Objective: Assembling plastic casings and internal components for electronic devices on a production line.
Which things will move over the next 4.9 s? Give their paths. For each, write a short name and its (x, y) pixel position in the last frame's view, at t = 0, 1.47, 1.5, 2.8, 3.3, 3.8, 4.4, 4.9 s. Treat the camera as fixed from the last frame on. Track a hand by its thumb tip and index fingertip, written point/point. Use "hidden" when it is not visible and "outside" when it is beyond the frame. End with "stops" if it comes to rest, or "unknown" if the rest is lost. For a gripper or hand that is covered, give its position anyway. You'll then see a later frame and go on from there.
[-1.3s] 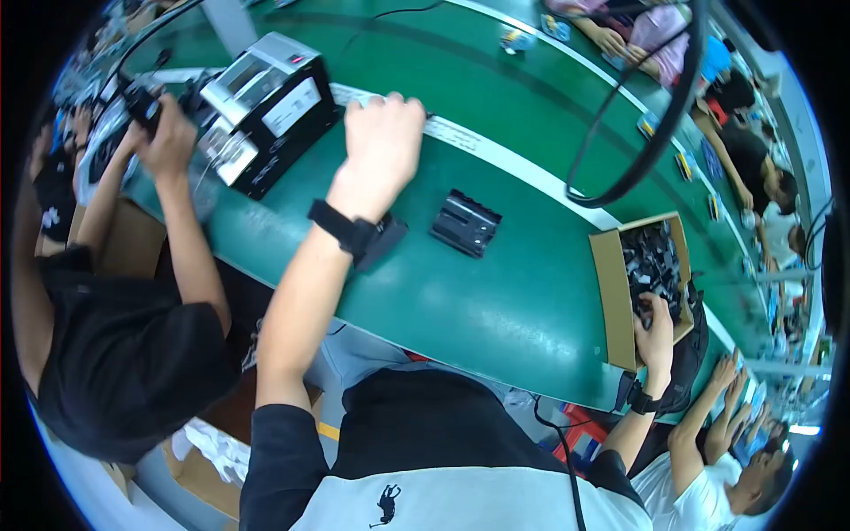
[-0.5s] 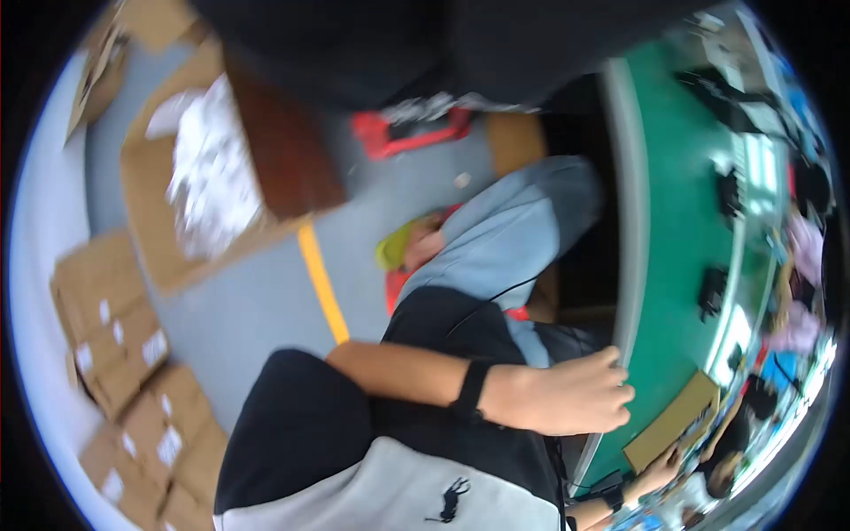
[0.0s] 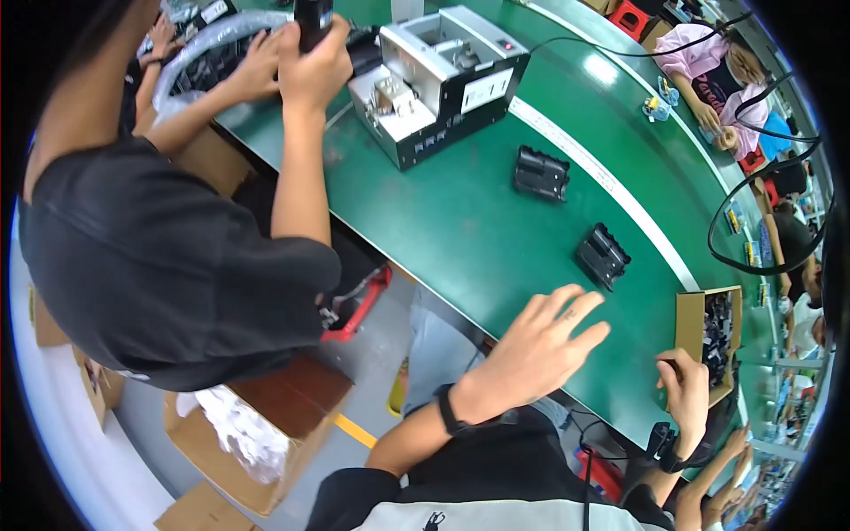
black plastic casing: (602, 256) (511, 245) (513, 243) (512, 255) (521, 259) (495, 237) (494, 224) (492, 214)
black plastic casing: (542, 173) (542, 173) (542, 173) (542, 173) (542, 173) (542, 173) (551, 177) (591, 274)
small black plastic insert: (669, 366) (522, 252) (522, 251) hidden hidden hidden hidden hidden
left hand: (580, 351)/(602, 323) (502, 284)/(495, 246) (507, 281)/(500, 242) (512, 291)/(508, 253) (523, 298)/(526, 262) (483, 275)/(494, 241) (544, 193)/(558, 168) (585, 281)/(582, 272)
right hand: (660, 372)/(662, 362) (534, 250)/(542, 241) (534, 248)/(542, 240) (541, 258)/(542, 250) (541, 266)/(543, 257) (718, 343)/(721, 337) (712, 372)/(714, 370) (630, 335)/(630, 322)

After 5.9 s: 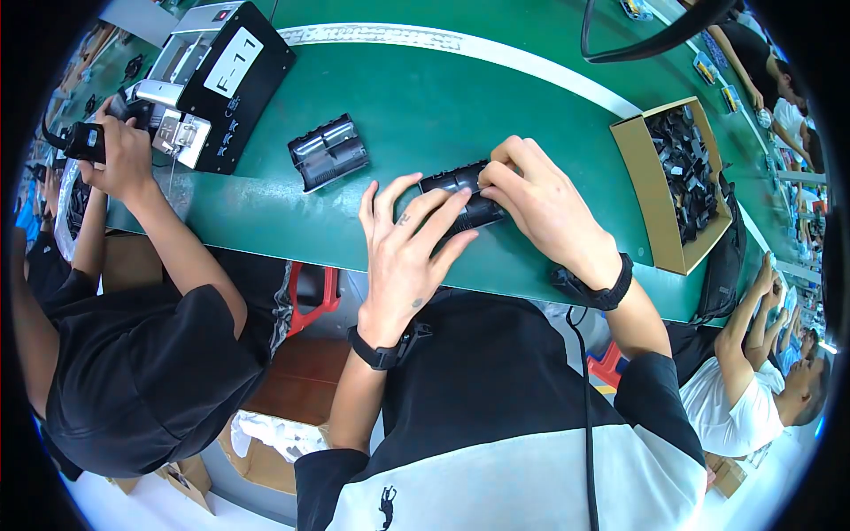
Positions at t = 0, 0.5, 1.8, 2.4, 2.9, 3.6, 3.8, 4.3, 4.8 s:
black plastic casing: (328, 153) (328, 153) (328, 153) (328, 153) (309, 146) (417, 99) (417, 99) (417, 99) (402, 86)
black plastic casing: (462, 198) (460, 196) (471, 194) (445, 123) (389, 136) (483, 97) (483, 97) (483, 97) (479, 82)
small black plastic insert: hidden hidden hidden hidden hidden hidden (557, 211) (500, 188) hidden
left hand: (466, 235)/(464, 196) (474, 229)/(468, 197) (472, 229)/(466, 207) (444, 180)/(437, 146) (381, 180)/(356, 152) (365, 173)/(332, 138) (366, 173)/(336, 147) (365, 176)/(338, 150) (356, 169)/(333, 144)
right hand: (489, 194)/(492, 184) (488, 192)/(493, 183) (498, 207)/(502, 199) (692, 227)/(696, 224) (683, 212)/(692, 224) (690, 190)/(697, 203) (533, 211)/(558, 201) (479, 195)/(484, 183) (397, 115)/(390, 104)

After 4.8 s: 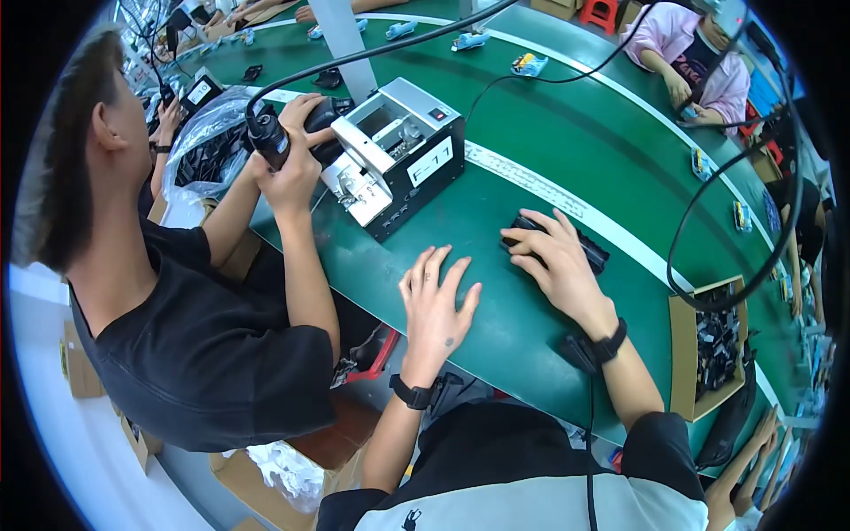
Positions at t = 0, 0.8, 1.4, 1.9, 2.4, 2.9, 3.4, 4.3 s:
black plastic casing: (529, 235) (633, 291) stops
black plastic casing: (586, 254) (656, 322) stops
left hand: (475, 289)/(465, 262) (555, 178)/(553, 164) (555, 190)/(549, 181) (562, 203)/(541, 209) (558, 184)/(532, 199) stops
right hand: (523, 262)/(522, 252) (598, 250)/(592, 250) (562, 251)/(560, 247) (562, 248)/(559, 254) (562, 251)/(558, 257) (562, 252)/(558, 259) (555, 255)/(552, 260) (554, 258)/(551, 263)

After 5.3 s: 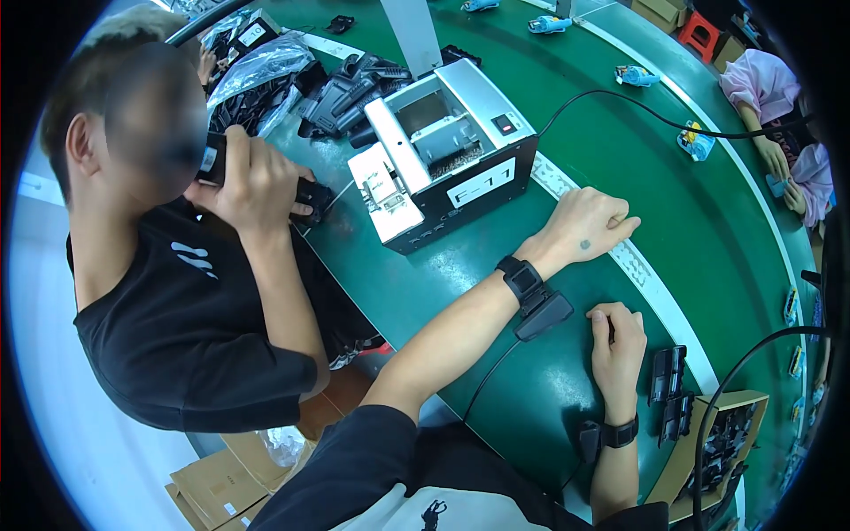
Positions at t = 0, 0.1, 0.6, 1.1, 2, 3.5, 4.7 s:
black plastic casing: (313, 202) (313, 202) (313, 202) (313, 202) (313, 202) (421, 313) (570, 359)

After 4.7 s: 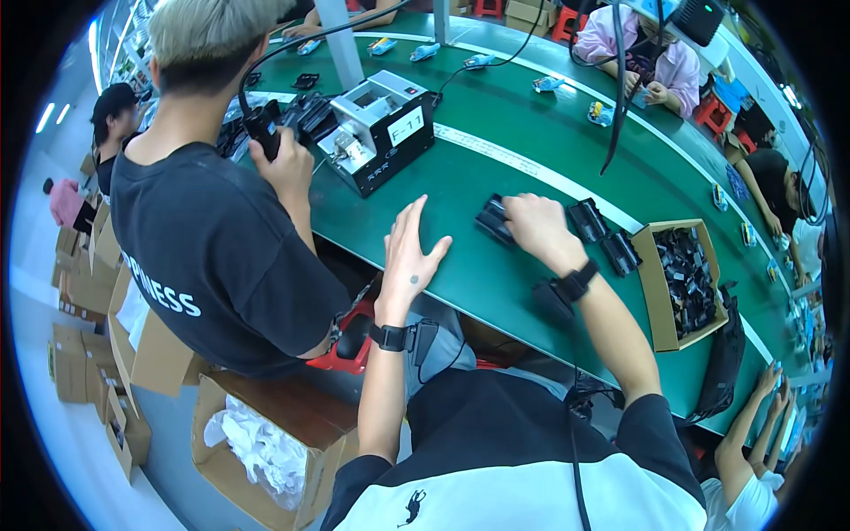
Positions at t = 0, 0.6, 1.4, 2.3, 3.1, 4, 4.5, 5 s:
black plastic casing: (501, 219) (547, 223) stops
black plastic casing: hidden hidden hidden (485, 238) (488, 247) (482, 220) (527, 185) (523, 185)
left hand: (448, 241)/(422, 196) (476, 140)/(474, 125) (493, 152)/(497, 143) (482, 263)/(476, 233) (485, 271)/(481, 245) (481, 244)/(482, 217) (517, 205)/(521, 182) (498, 156)/(498, 151)
right hand: (508, 220)/(511, 215) (683, 318)/(688, 312) (684, 320)/(691, 316) (538, 276)/(536, 270) (506, 250)/(505, 243) (627, 242)/(625, 236) (680, 318)/(685, 311) (529, 286)/(530, 267)

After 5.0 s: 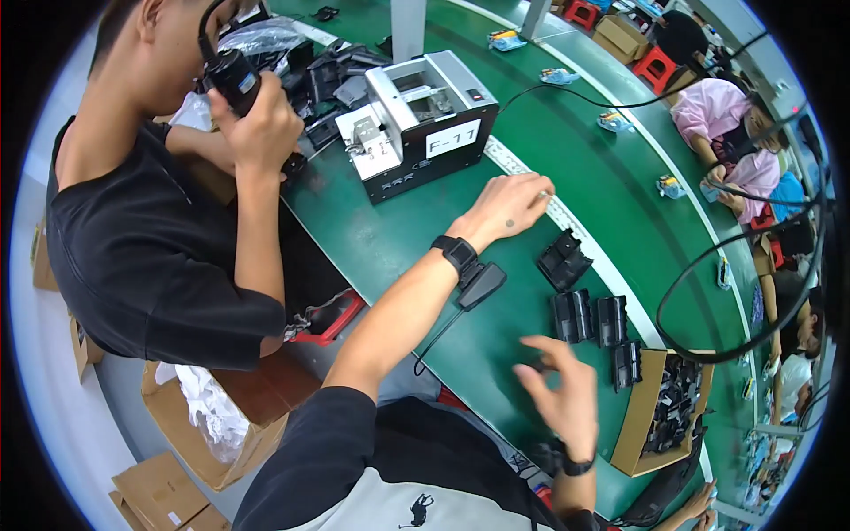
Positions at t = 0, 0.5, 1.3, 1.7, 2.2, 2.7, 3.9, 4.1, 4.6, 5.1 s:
black plastic casing: (292, 165) (292, 165) (292, 165) (292, 165) (292, 165) (372, 223) (433, 278) (435, 278) (427, 273) (446, 284)
small black plastic insert: hidden (484, 342) (469, 342) (460, 351) (482, 335) (491, 322) (441, 280) (441, 280) hidden hidden
left hand: (549, 202)/(550, 195) (563, 223)/(542, 222) (557, 207)/(527, 211) (556, 208)/(527, 212) (569, 212)/(537, 216) (385, 262)/(365, 227) (450, 308)/(432, 267) (453, 309)/(435, 267) (448, 309)/(435, 271) (449, 323)/(448, 280)
right hand: (522, 376)/(532, 356) (469, 350)/(471, 339) (462, 351)/(465, 335) (461, 350)/(462, 347) (486, 332)/(489, 332) (497, 319)/(496, 318) (451, 279)/(462, 278) (449, 282)/(461, 282) (442, 284)/(453, 272) (648, 354)/(652, 342)

